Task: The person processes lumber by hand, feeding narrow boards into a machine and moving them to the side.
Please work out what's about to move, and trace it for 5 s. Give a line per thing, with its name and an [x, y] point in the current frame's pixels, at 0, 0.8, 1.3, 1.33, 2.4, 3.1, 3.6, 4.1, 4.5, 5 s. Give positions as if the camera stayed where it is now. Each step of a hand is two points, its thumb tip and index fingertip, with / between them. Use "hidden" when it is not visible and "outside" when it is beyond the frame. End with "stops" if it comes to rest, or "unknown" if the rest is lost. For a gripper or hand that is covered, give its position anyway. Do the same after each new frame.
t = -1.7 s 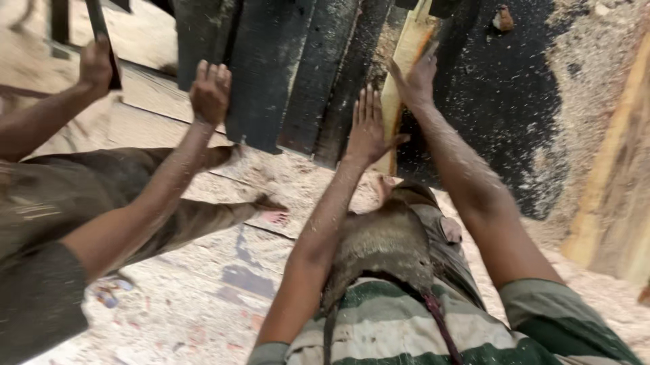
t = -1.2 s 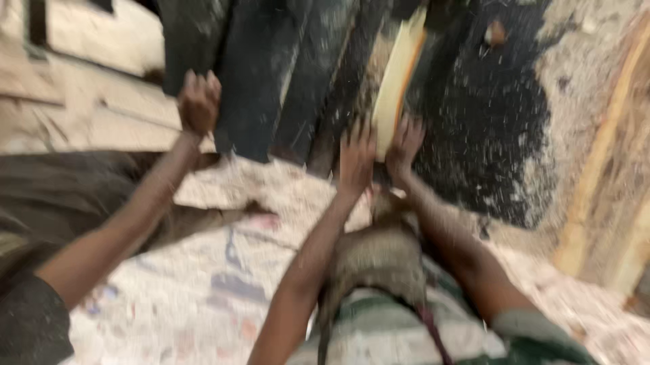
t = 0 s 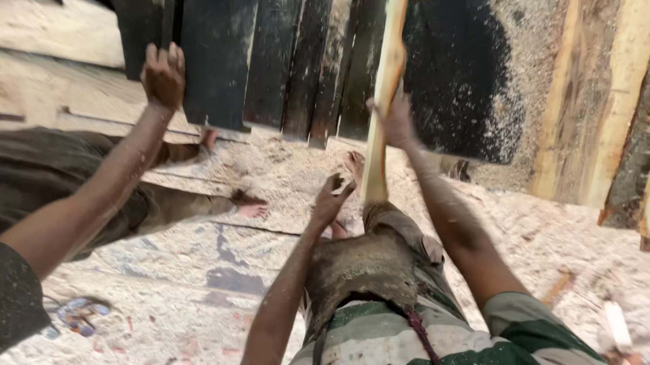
narrow wooden board with orange bark edge: [387, 86] [349, 76] [364, 15] [367, 7] outside outside outside hidden hidden hidden
left hand: [353, 187]/[339, 176] [334, 189]/[322, 182] [360, 83]/[343, 51] [361, 80]/[342, 48] [305, 199]/[293, 190] [316, 211]/[305, 202] [305, 219]/[296, 213] [297, 205]/[290, 200] [291, 215]/[283, 210] [180, 55]/[171, 30]
right hand: [373, 95]/[394, 79] [321, 136]/[348, 121] [346, 33]/[380, 20] [348, 32]/[380, 19] [432, 24]/[435, 7] [438, 55]/[451, 43] [477, 108]/[510, 97] [507, 134]/[536, 125] [534, 144]/[576, 147] [573, 178]/[548, 180]

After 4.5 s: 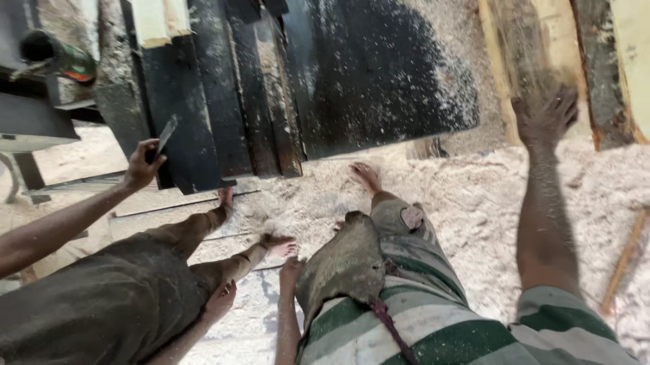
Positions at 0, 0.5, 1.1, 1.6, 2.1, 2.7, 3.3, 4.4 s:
wide rough wooden plank with brown streak: [533, 61] [533, 61] [535, 65] [533, 70] [493, 58] [419, 98] [342, 127] [313, 39]
left hand: [305, 255]/[299, 252] [157, 161]/[143, 146] [290, 206]/[280, 192] [210, 173]/[193, 156] [407, 114]/[397, 112] [354, 198]/[353, 197] [359, 259]/[345, 240] [326, 97]/[302, 78]
right hand: [516, 99]/[568, 81] [579, 116]/[559, 125] [571, 115]/[571, 136] [564, 120]/[555, 122] [513, 124]/[493, 126] [410, 169]/[406, 159] [391, 201]/[400, 182] [346, 46]/[351, 54]

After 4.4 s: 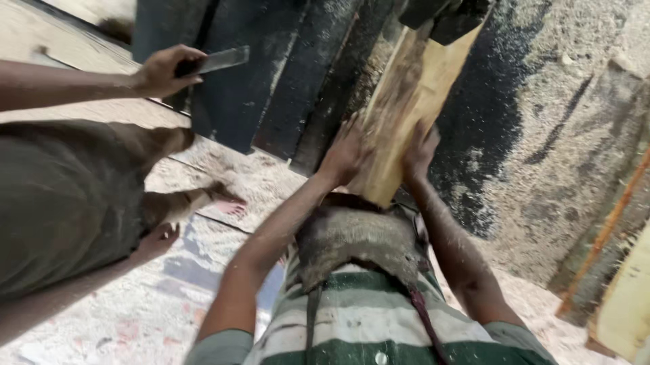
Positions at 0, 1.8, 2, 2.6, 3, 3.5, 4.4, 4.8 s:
wide rough wooden plank with brown streak: [406, 101] outside outside outside [436, 118] [379, 171] [388, 117] [381, 93]
left hand: [373, 149]/[365, 117] [342, 187]/[336, 174] [298, 224]/[296, 221] [297, 210]/[294, 208] [373, 194]/[362, 185] [308, 276]/[306, 262] [361, 159]/[347, 127] [344, 134]/[343, 112]
right hand: [422, 124]/[414, 126] [495, 8]/[522, 1] [440, 91]/[474, 76] [485, 140]/[514, 136] [414, 170]/[444, 154] [357, 240]/[382, 219] [398, 133]/[416, 118] [387, 127]/[392, 115]

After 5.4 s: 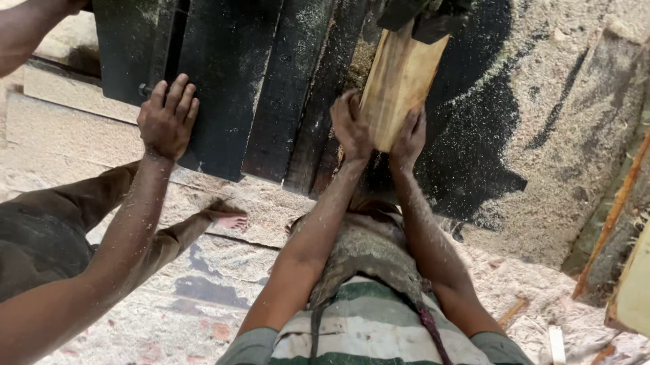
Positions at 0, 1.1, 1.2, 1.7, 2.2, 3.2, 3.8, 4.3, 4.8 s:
wide rough wooden plank with brown streak: [401, 81] [481, 42] [481, 42] [481, 42] [414, 138] [390, 103] [390, 97] [395, 78] [399, 51]
left hand: [356, 97]/[357, 90] [268, 251]/[274, 246] [279, 248]/[284, 247] [326, 210]/[325, 210] [370, 226]/[359, 212] [354, 187]/[335, 157] [370, 131]/[361, 111] [352, 134]/[351, 122] [363, 72]/[365, 64]
right hand: [416, 111]/[420, 102] [343, 191]/[350, 158] [337, 217]/[330, 204] [424, 72]/[473, 46] [380, 203]/[412, 189] [385, 140]/[395, 123] [401, 84]/[406, 71] [392, 135]/[402, 119] [408, 84]/[417, 71]

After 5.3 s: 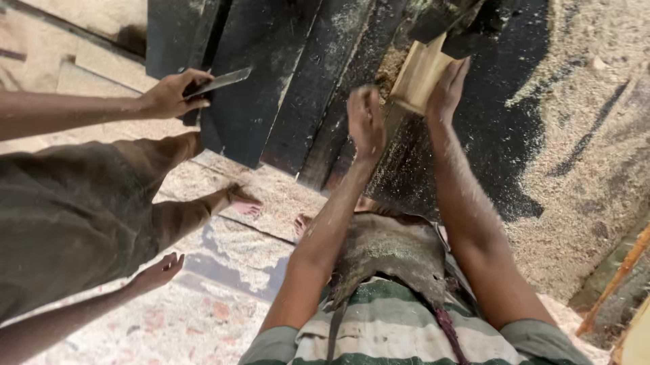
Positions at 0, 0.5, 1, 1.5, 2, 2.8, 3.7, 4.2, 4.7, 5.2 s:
wide rough wooden plank with brown streak: [421, 71] [458, 10] outside outside [403, 161] [397, 115] [400, 93] [399, 77] [413, 66] [410, 52]
left hand: [371, 96]/[375, 92] [352, 166]/[353, 163] [328, 225]/[328, 224] [327, 242]/[326, 242] [356, 250]/[348, 239] [364, 238]/[341, 188] [391, 161]/[372, 119] [362, 127]/[360, 121] [390, 62]/[390, 62] [378, 168]/[375, 162]
right hand: [457, 63]/[469, 52] [463, 42]/[477, 27] [336, 200]/[335, 176] [446, 109]/[489, 89] [355, 230]/[405, 213] [343, 190]/[397, 165] [403, 106]/[412, 97] [403, 137]/[399, 119] [436, 82]/[429, 67] [449, 41]/[448, 33]

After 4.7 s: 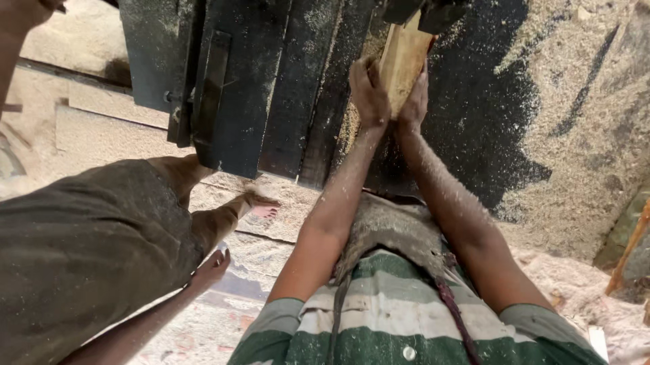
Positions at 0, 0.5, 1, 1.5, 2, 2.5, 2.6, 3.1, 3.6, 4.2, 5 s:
wide rough wooden plank with brown streak: [404, 59] [401, 42] [407, 74] [415, 108] [422, 144] [384, 193] [383, 187] [391, 137] [399, 95] [393, 72] [385, 94]
left hand: [376, 63]/[377, 62] [369, 187]/[366, 180] outside outside [377, 321]/[380, 304] [355, 296]/[346, 276] [352, 284]/[348, 268] [382, 250]/[349, 213] [390, 180]/[367, 141] [362, 188]/[355, 161] [350, 172]/[354, 153]
right hand: [427, 79]/[420, 61] [438, 31]/[438, 20] [407, 91]/[423, 69] [408, 182]/[420, 162] [414, 162]/[464, 137] [344, 257]/[389, 230] [344, 248]/[389, 219] [355, 202]/[401, 172] [372, 130]/[407, 103] [357, 150]/[390, 126] [357, 138]/[396, 119]

